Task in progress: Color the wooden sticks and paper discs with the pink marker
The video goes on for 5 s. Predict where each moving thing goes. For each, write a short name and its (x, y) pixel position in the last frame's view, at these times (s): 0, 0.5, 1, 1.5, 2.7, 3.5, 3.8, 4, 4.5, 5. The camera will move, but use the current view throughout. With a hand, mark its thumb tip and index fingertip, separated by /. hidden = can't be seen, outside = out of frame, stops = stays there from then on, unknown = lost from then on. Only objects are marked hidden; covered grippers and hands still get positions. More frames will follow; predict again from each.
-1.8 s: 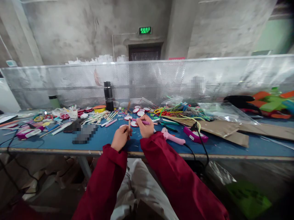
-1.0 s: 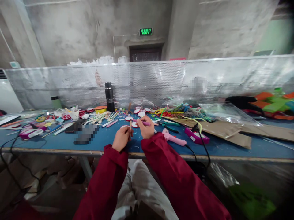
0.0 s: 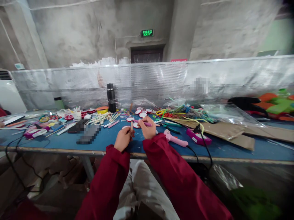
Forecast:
pink marker: (147, 123) (147, 123) (146, 124) (147, 123) (147, 123) (141, 132) (141, 130) (142, 119) (128, 120) (131, 119)
right hand: (139, 120)/(141, 124) (139, 120)/(141, 124) (139, 119)/(141, 124) (140, 119)/(141, 123) (140, 119)/(141, 122) (136, 128)/(134, 127) (138, 126)/(136, 123) (138, 116)/(136, 114) (124, 117)/(123, 116) (128, 118)/(126, 116)

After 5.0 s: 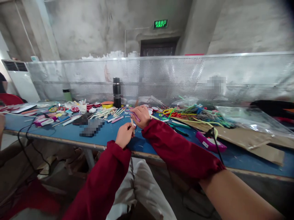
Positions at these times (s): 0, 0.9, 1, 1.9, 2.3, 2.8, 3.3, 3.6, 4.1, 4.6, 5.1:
pink marker: (136, 116) (144, 115) (144, 115) (146, 114) stops
right hand: (132, 114)/(130, 112) (136, 113)/(139, 116) (136, 114)/(139, 116) (138, 114)/(140, 116) (138, 115)/(141, 116) (139, 115)/(141, 116) (139, 115)/(141, 116) (139, 115)/(141, 116) (139, 114)/(141, 116) (138, 113)/(142, 116) (138, 112)/(142, 115)

